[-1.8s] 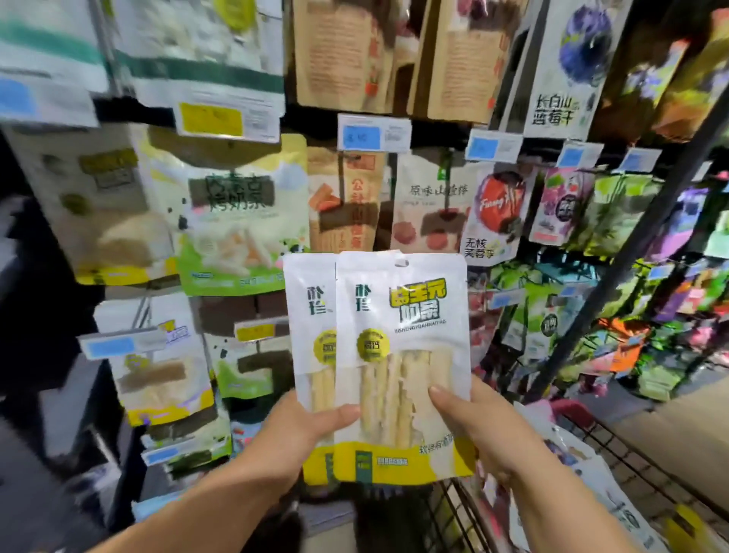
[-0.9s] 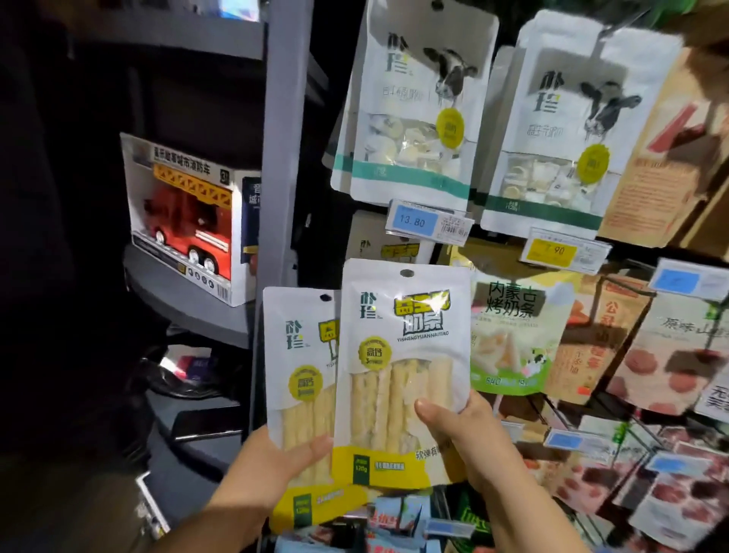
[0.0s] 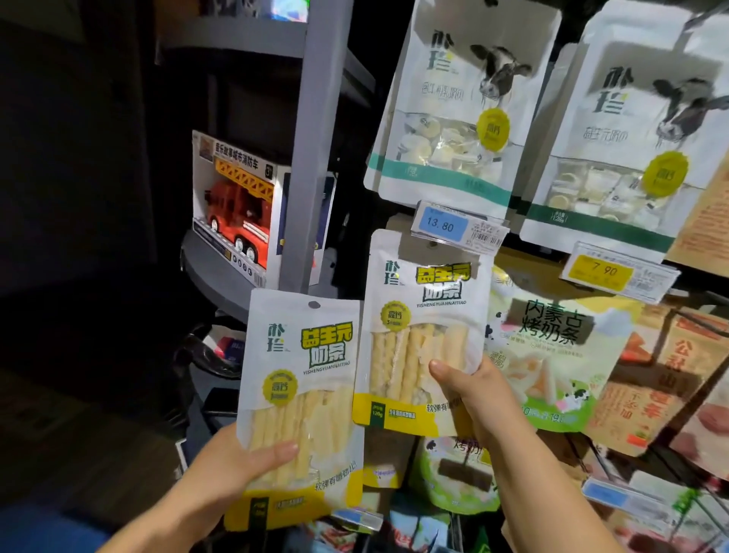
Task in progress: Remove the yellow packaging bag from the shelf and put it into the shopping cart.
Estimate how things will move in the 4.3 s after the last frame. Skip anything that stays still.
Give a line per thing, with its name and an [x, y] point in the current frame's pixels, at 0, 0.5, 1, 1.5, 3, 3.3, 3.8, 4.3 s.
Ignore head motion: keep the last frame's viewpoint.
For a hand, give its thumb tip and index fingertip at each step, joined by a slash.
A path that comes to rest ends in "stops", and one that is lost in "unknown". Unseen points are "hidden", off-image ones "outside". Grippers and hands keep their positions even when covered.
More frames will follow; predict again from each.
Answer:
white and yellow milk stick bag: [425, 334] [430, 323] [434, 263] hidden hidden hidden hidden hidden
white and yellow milk stick bag: [298, 408] [280, 410] [373, 378] [416, 342] [417, 304] [412, 298] hidden hidden
left hand: [303, 455]/[301, 418] [290, 468]/[281, 422] [367, 430]/[357, 396] [401, 385]/[398, 363] [395, 334]/[358, 298] [447, 370]/[432, 346] outside outside
right hand: [425, 364]/[433, 346] [432, 347]/[437, 348] [406, 372]/[407, 356] [434, 360]/[446, 331] [431, 331]/[447, 325] [473, 369]/[485, 358] outside unknown

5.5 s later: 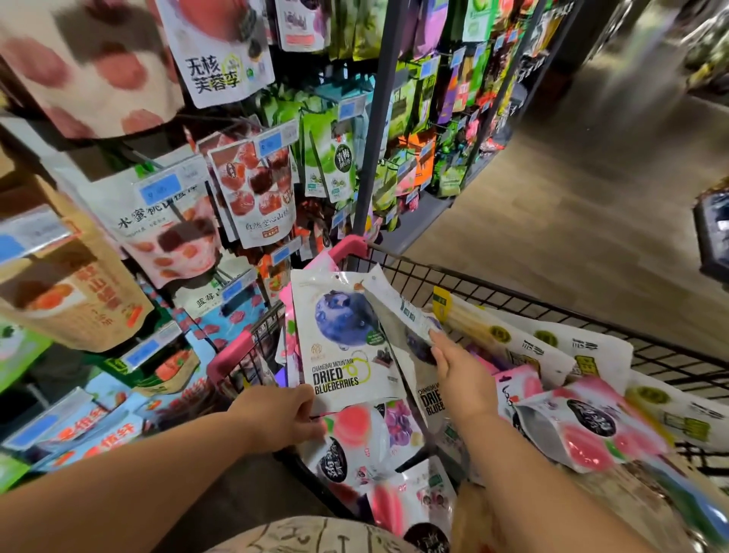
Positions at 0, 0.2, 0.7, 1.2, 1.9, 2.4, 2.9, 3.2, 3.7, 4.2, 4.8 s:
white and yellow milk stick bag: [404, 317] [412, 291] [344, 342] [342, 344] [344, 347] [321, 336] [328, 336] [328, 337] [324, 333] [173, 299] outside
white and yellow milk stick bag: [501, 340] [501, 340] [501, 340] [490, 325] [509, 321] [457, 399] [422, 405] [418, 406] [435, 363] [281, 282] outside
left hand: [327, 427]/[302, 411] [328, 427]/[299, 412] [344, 398]/[347, 380] [346, 385]/[344, 366] [349, 393]/[342, 370] [336, 375]/[327, 360] [336, 383]/[330, 368] [337, 382]/[331, 367] [334, 375]/[329, 362] [230, 328]/[231, 315] outside
right hand: [438, 346]/[429, 328] [450, 319]/[435, 336] [390, 342]/[379, 365] [521, 322]/[530, 311] [535, 282]/[537, 292] [443, 314]/[457, 319] [425, 403]/[463, 396] [418, 412]/[464, 410] [450, 369]/[451, 356] [302, 276]/[313, 269] outside

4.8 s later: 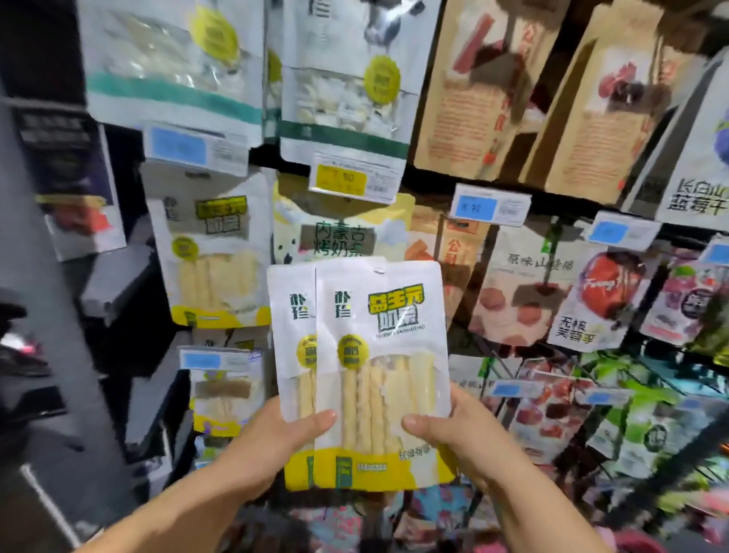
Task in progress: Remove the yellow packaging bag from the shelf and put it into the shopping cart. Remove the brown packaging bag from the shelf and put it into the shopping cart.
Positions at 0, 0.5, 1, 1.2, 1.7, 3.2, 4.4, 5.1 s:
white and yellow milk stick bag: [296, 371] [146, 360] [18, 366] outside [21, 350] [197, 269] [240, 304] hidden
white and yellow milk stick bag: [383, 374] [261, 332] [213, 281] [209, 276] [220, 262] hidden hidden hidden
left hand: [339, 407]/[342, 391] [202, 379]/[210, 361] [23, 407]/[57, 386] outside/[26, 389] outside/[58, 374] [172, 298]/[174, 293] [447, 493]/[437, 484] outside
right hand: [400, 432]/[401, 387] [281, 360]/[287, 335] [230, 310]/[239, 291] [225, 303]/[236, 285] [234, 287]/[259, 280] [220, 288]/[224, 274] [470, 481]/[478, 487] outside

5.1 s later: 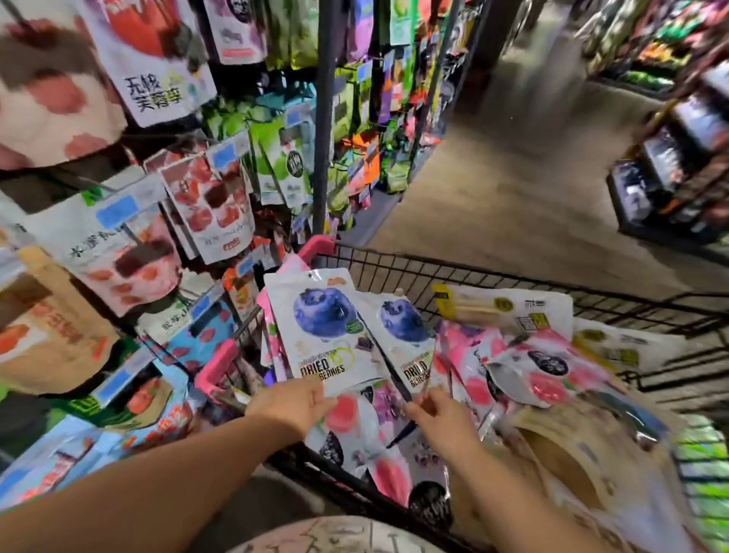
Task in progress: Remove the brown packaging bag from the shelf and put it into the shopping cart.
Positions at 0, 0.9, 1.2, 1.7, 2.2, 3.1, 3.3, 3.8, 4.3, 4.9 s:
brown hawthorn snack bag: [587, 445] [610, 427] [603, 433] [657, 415] [419, 359] [379, 355] [384, 357] [381, 367] [375, 362] [369, 356]
brown hawthorn snack bag: [484, 502] [484, 502] [484, 502] [484, 502] [484, 502] [484, 502] [484, 502] [484, 502] [508, 494] [517, 342]
left hand: [338, 394]/[316, 399] [375, 415]/[349, 424] [375, 415]/[349, 424] [377, 417]/[350, 426] [437, 409]/[445, 408] [389, 376]/[389, 363] [392, 379]/[389, 369] [387, 392]/[385, 384] [381, 388]/[382, 371] [377, 375]/[377, 363]
right hand: [405, 402]/[414, 406] [565, 438]/[582, 425] [570, 450]/[572, 419] outside/[696, 430] [490, 396]/[457, 378] [538, 356]/[529, 358] [535, 335]/[521, 339] [441, 430]/[448, 433] [490, 435]/[483, 426] [574, 302]/[570, 298]

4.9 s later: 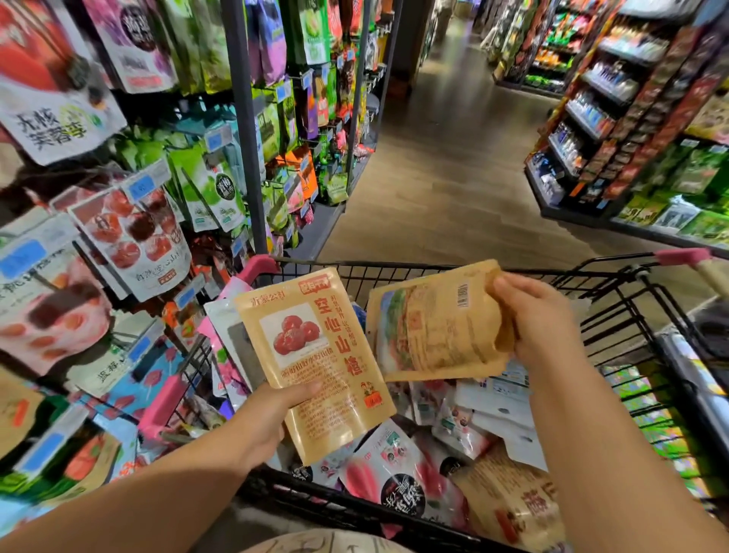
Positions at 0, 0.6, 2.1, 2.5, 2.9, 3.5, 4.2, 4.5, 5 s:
brown hawthorn snack bag: [316, 363] [316, 384] [263, 360] [244, 352] [209, 297] outside hidden hidden hidden
brown hawthorn snack bag: [439, 323] [421, 387] [363, 368] [349, 352] [339, 276] outside outside outside outside
left hand: [325, 379]/[327, 369] [326, 398]/[322, 385] [277, 374]/[276, 359] [255, 366]/[256, 354] [228, 312]/[218, 301] outside unknown
right hand: [489, 280]/[486, 277] [475, 380]/[462, 363] [364, 407]/[373, 390] [373, 351]/[365, 362] [371, 281]/[356, 290] [189, 52]/[167, 78] outside outside outside

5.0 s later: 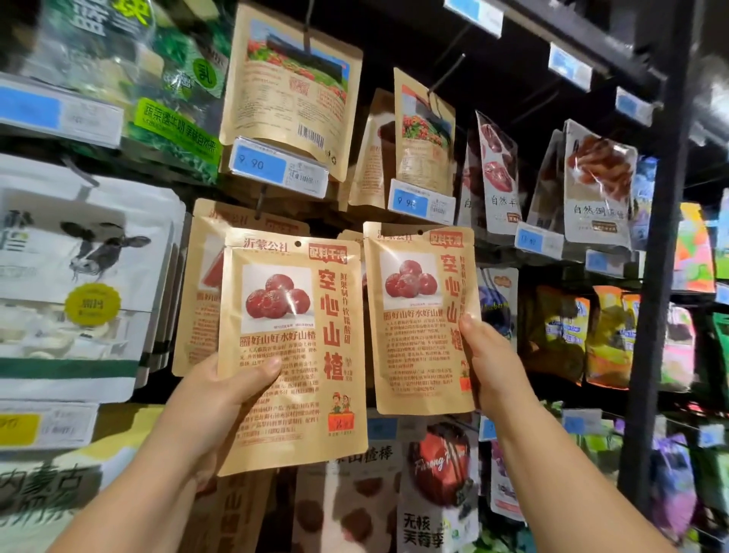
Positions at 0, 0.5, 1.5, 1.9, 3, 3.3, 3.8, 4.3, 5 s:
brown hawthorn snack bag: [294, 351] [296, 357] [298, 353] [294, 350] [346, 320] [379, 320] [400, 315] [391, 312] [381, 313]
brown hawthorn snack bag: [421, 318] [427, 313] [421, 308] [427, 309] [465, 342] [485, 346] [504, 358] [515, 363] [461, 334]
left hand: [291, 369]/[288, 352] [287, 374]/[289, 362] [288, 371]/[289, 359] [286, 368]/[286, 353] [334, 332]/[335, 325] [368, 327]/[368, 322] [388, 327]/[388, 320] [385, 322]/[382, 314] [365, 302]/[362, 294]
right hand: [459, 316]/[438, 323] [459, 315]/[436, 314] [453, 302]/[438, 308] [458, 301]/[445, 308] [487, 326]/[475, 339] [505, 329]/[493, 343] [527, 341]/[514, 357] [546, 345]/[532, 360] [496, 321]/[482, 329]

